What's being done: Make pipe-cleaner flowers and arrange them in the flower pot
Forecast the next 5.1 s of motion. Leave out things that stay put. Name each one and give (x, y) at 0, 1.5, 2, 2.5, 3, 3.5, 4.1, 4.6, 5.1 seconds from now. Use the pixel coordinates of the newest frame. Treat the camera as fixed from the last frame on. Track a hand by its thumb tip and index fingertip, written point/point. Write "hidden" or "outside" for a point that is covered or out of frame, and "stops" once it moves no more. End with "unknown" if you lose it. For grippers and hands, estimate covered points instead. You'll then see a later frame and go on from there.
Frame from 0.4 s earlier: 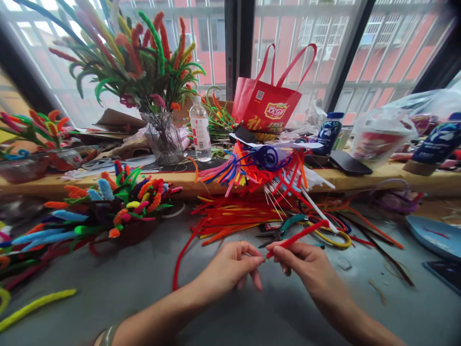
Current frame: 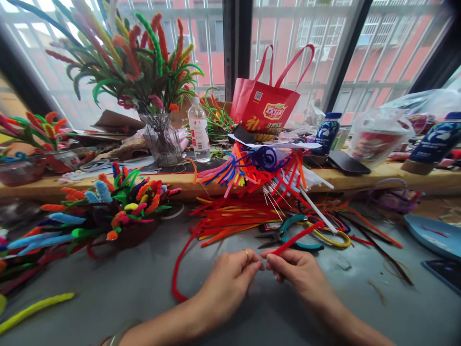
red pipe cleaner: (295, 238) (259, 294) (273, 290) (262, 277) (260, 264) (263, 264) (273, 253) (280, 246) (273, 248)
thin metal wire: hidden (214, 268) (211, 271) (210, 267) (209, 257) (215, 258) stops
left hand: (260, 261)/(263, 277) (251, 265)/(253, 261) (251, 273)/(250, 261) (241, 265)/(242, 258) (233, 265)/(237, 270) (237, 270)/(237, 277) (228, 278)/(230, 290) (218, 276)/(215, 290) (198, 251)/(200, 260)
right hand: (265, 254)/(265, 265) outside (298, 341)/outside (285, 297)/(295, 310) (280, 258)/(287, 274) (283, 254)/(290, 268) (304, 233)/(308, 238) (335, 227)/(345, 225) (330, 239)/(338, 256)

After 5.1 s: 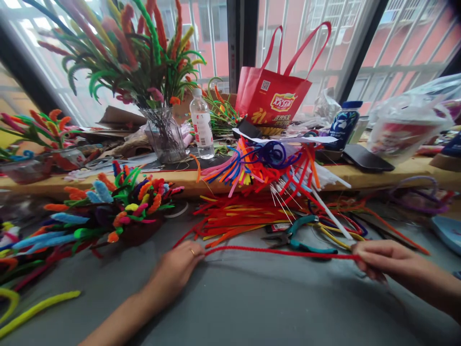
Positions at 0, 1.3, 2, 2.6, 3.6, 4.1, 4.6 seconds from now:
red pipe cleaner: (281, 252) (288, 239) (311, 295) (303, 272) outside outside (261, 296)
left hand: (201, 252)/(204, 261) (211, 248)/(209, 246) outside/(298, 311) (288, 339)/(315, 339) (289, 251)/(299, 274) (287, 251)/(294, 282) (284, 258)/(294, 287)
right hand: (345, 244)/(354, 263) (361, 229)/(363, 232) (345, 228)/(340, 228) (364, 207)/(368, 203) (288, 253)/(280, 243) (282, 253)/(279, 254) (282, 245)/(278, 246)

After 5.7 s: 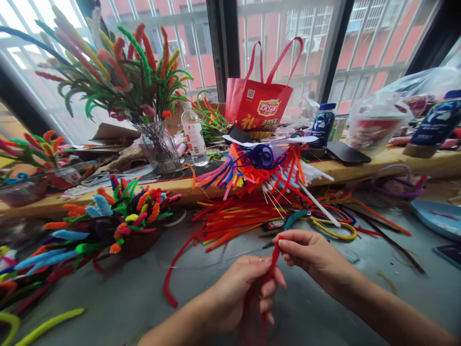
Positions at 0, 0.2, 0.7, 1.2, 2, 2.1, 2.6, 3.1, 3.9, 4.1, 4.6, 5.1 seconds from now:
red pipe cleaner: (262, 286) (267, 254) (274, 239) (268, 231) (266, 230) (265, 230) (266, 226) (262, 227) (265, 218) (261, 222) (258, 228) (247, 265)
left hand: (275, 256)/(285, 284) (268, 248)/(278, 264) (265, 249)/(269, 253) (246, 237)/(245, 234) (245, 230)/(244, 222) (244, 229)/(242, 224) (239, 228)/(233, 229) (235, 224)/(230, 223) (248, 242)/(244, 223) (244, 227)/(240, 218) (239, 224)/(238, 219) (249, 232)/(248, 236)
right hand: (277, 242)/(275, 241) (282, 229)/(280, 227) (294, 220)/(296, 216) (291, 222)/(294, 219) (288, 227)/(291, 223) (287, 227)/(291, 223) (290, 222)/(295, 220) (290, 230)/(294, 226) (299, 222)/(301, 215) (294, 225)/(296, 217) (290, 229)/(292, 222) (279, 235)/(276, 235)

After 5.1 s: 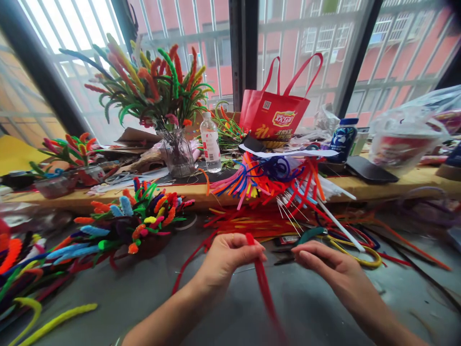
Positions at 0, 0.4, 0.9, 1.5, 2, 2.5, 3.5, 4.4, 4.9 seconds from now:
red pipe cleaner: (263, 284) (273, 300) (273, 320) (287, 282) (305, 263) (290, 297) (283, 308) (281, 280) (278, 282)
left hand: (266, 248)/(264, 252) (297, 301)/(291, 303) (301, 307)/(296, 316) (290, 297)/(290, 299) (271, 258)/(269, 261) (293, 283)/(282, 297) (279, 265)/(282, 268) (282, 272)/(294, 275) (281, 267)/(288, 288)
right hand: (295, 253)/(291, 253) (286, 283)/(281, 290) (288, 286)/(291, 303) (298, 260)/(294, 261) (298, 269)/(294, 269) (324, 333)/(291, 305) (291, 316)/(284, 327) (279, 301)/(291, 320) (278, 301)/(288, 319)

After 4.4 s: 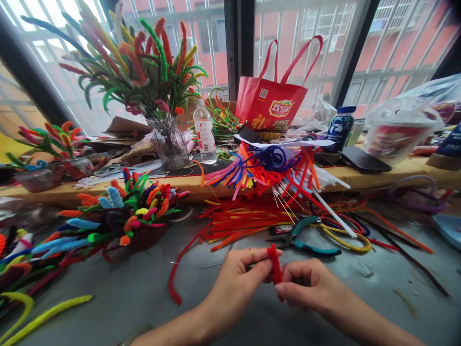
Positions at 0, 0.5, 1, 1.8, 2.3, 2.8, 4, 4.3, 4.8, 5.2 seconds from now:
red pipe cleaner: (276, 266) (272, 269) (270, 264) (269, 262) (269, 260) (269, 251) (283, 260) (282, 254) (286, 265) (283, 273)
left hand: (276, 259)/(288, 262) (276, 254)/(283, 274) (265, 245)/(274, 249) (264, 245)/(269, 247) (261, 242)/(266, 245) (272, 253)/(268, 248) (267, 266)/(258, 233) (278, 271)/(283, 270) (289, 270)/(282, 273) (285, 273)/(281, 274)
right hand: (273, 286)/(285, 303) (272, 287)/(282, 303) (272, 283)/(268, 288) (272, 280)/(277, 298) (275, 278)/(276, 286) (286, 262)/(280, 264) (282, 251)/(286, 262) (282, 253)/(285, 269) (289, 262)/(286, 259) (296, 274)/(284, 271)

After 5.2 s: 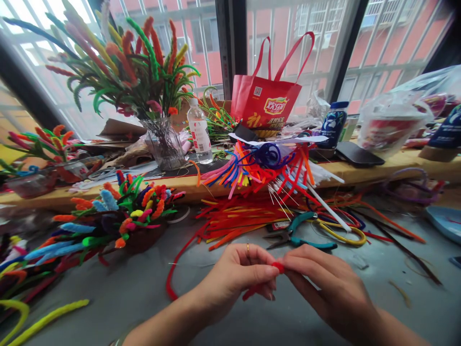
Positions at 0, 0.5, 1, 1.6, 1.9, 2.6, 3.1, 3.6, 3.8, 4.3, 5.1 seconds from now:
red pipe cleaner: (278, 268) (272, 269) (268, 276) (269, 276) (283, 291) (274, 274) (267, 253) (271, 259) (271, 261) (275, 272) (269, 271)
left hand: (280, 268)/(276, 270) (279, 268)/(276, 271) (276, 278)/(274, 283) (266, 277)/(269, 291) (274, 299)/(279, 295) (268, 276)/(273, 283) (271, 252)/(265, 256) (276, 259)/(269, 263) (276, 262)/(270, 264) (291, 273)/(289, 269) (283, 277)/(282, 289)
right hand: (290, 268)/(278, 267) (295, 274)/(275, 267) (291, 282)/(271, 275) (276, 275)/(272, 288) (272, 280)/(286, 296) (275, 270)/(277, 286) (285, 262)/(277, 259) (280, 264)/(270, 260) (276, 263)/(267, 265) (279, 263)/(270, 265) (270, 272)/(262, 267)

